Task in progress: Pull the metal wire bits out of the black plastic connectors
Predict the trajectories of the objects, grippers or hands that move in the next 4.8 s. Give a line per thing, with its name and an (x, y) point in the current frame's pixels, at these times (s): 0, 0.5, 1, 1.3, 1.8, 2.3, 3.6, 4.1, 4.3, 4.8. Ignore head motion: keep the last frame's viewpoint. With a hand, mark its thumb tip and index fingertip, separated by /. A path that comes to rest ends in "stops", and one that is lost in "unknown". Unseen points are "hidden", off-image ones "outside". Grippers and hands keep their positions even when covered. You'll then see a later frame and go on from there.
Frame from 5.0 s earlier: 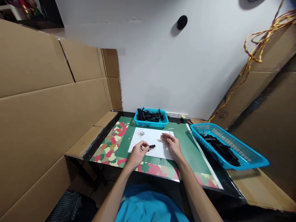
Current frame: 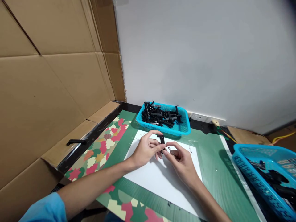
black plastic connector: (162, 142) (161, 143) (165, 143) (167, 145) (168, 148) (167, 144) (172, 144) (170, 146) stops
left hand: (167, 146)/(163, 137) (162, 142)/(160, 137) (160, 141)/(160, 141) (162, 142)/(164, 143) (164, 149)/(162, 150) (165, 149)/(163, 146) (147, 142)/(147, 142) (147, 145)/(148, 145) (151, 141)/(149, 141) (156, 138)/(153, 135)
right hand: (165, 150)/(164, 149) (165, 152)/(166, 145) (170, 149)/(173, 146) (171, 147)/(174, 145) (171, 146)/(173, 147) (170, 147)/(169, 144) (170, 146)/(171, 144) (168, 147)/(169, 146) stops

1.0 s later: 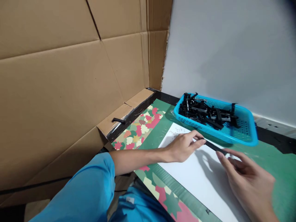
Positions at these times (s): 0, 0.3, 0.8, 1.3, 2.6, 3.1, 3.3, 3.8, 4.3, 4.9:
black plastic connector: (212, 146) (215, 149) (217, 152) (215, 148) (222, 149) (219, 151) (217, 151) (218, 152) (217, 152) (216, 152)
left hand: (208, 142)/(205, 141) (210, 144)/(210, 144) (215, 154)/(206, 152) (215, 153)/(208, 148) (185, 138)/(185, 137) (184, 140)/(184, 140) (191, 138)/(187, 137) (202, 137)/(196, 132) (201, 139)/(199, 136) (205, 140)/(200, 137)
right hand: (220, 155)/(222, 151) (222, 152)/(222, 151) (223, 152)/(222, 153) (220, 152)/(217, 147) (221, 152)/(218, 148) (216, 152)/(216, 150) (216, 152)/(214, 150) (215, 152)/(214, 151) stops

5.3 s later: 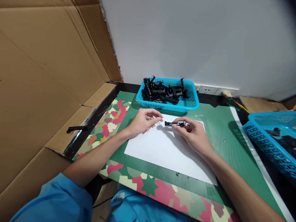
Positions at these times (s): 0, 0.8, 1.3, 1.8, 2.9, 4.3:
black plastic connector: (175, 124) (178, 120) (178, 119) (178, 120) (166, 137) (170, 143)
left hand: (164, 119)/(163, 118) (162, 127)/(162, 127) (158, 125)/(159, 127) (160, 117)/(161, 121) (166, 121)/(164, 128) (172, 127)/(169, 131)
right hand: (173, 125)/(174, 124) (176, 122)/(177, 120) (176, 121)/(177, 120) (176, 122)/(176, 120) (172, 132)/(172, 132) (174, 132)/(174, 131)

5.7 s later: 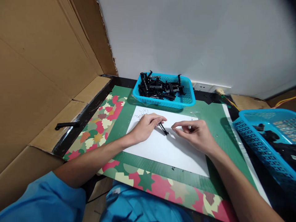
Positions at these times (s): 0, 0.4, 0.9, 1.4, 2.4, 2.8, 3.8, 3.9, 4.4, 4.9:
black plastic connector: (163, 128) (162, 129) (163, 131) (163, 132) (165, 129) (167, 128) (169, 132) stops
thin metal pick tool: (190, 128) (184, 134) (182, 136) (182, 138) hidden hidden (188, 116) (188, 119) (187, 116) (182, 120)
left hand: (165, 117)/(168, 121) (164, 117)/(168, 123) (165, 118)/(166, 127) (167, 119)/(167, 129) (167, 121)/(168, 126) (167, 123)/(169, 126) (169, 136)/(170, 133) (169, 136)/(170, 133) (170, 138)/(168, 135) (170, 138)/(169, 136)
right hand: (174, 129)/(173, 129) (169, 136)/(167, 136) (171, 139)/(167, 139) (170, 141)/(166, 140) (170, 138)/(170, 132) (172, 132)/(170, 129) (191, 117)/(186, 110) (188, 119)/(184, 112) (179, 121)/(179, 126) (175, 123)/(178, 129)

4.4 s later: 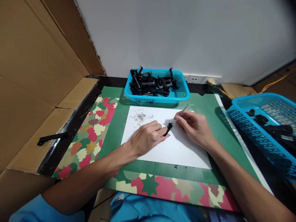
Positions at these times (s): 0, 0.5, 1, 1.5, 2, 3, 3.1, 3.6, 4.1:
black plastic connector: (167, 129) (168, 130) (167, 130) (167, 129) (171, 137) (171, 137) (171, 137) (171, 138) (191, 132)
black plastic connector: hidden hidden hidden hidden hidden hidden hidden (153, 78) (170, 123)
thin metal pick tool: (183, 111) (179, 115) (179, 118) (183, 116) (190, 118) (207, 122) (200, 126) (187, 136) hidden
left hand: (168, 136)/(166, 132) (168, 135)/(166, 133) (168, 136)/(166, 133) (169, 136)/(167, 131) (165, 128)/(168, 127) (154, 94)/(151, 92) (152, 95)/(150, 93) (157, 81)/(152, 82) (169, 115)/(163, 118)
right hand: (175, 117)/(176, 122) (172, 120)/(175, 124) (172, 121)/(174, 126) (173, 121)/(174, 126) (179, 114)/(174, 121) (188, 116)/(178, 123) (183, 122)/(173, 128) (170, 127)/(167, 133) (192, 111)/(182, 117)

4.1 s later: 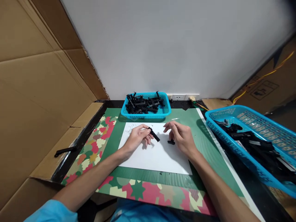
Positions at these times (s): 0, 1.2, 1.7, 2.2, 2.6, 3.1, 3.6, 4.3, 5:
black plastic connector: (172, 141) hidden hidden (163, 130) stops
black plastic connector: (154, 134) (153, 139) (153, 139) (151, 139) (151, 138) (150, 139) (152, 138) (156, 140) (154, 140)
left hand: (152, 129)/(150, 131) (144, 134)/(144, 134) (143, 129)/(143, 132) (148, 134)/(148, 136) (150, 136)/(149, 137) (146, 133)/(149, 134) (148, 138)/(150, 137) (147, 135)/(148, 136) (147, 135)/(147, 132)
right hand: (169, 125)/(165, 130) (154, 141)/(152, 138) (155, 141)/(152, 139) (153, 139)/(151, 137) (150, 138)/(150, 141) (148, 140)/(149, 141) (149, 138)/(150, 138) (151, 139)/(149, 139) (150, 140)/(149, 140)

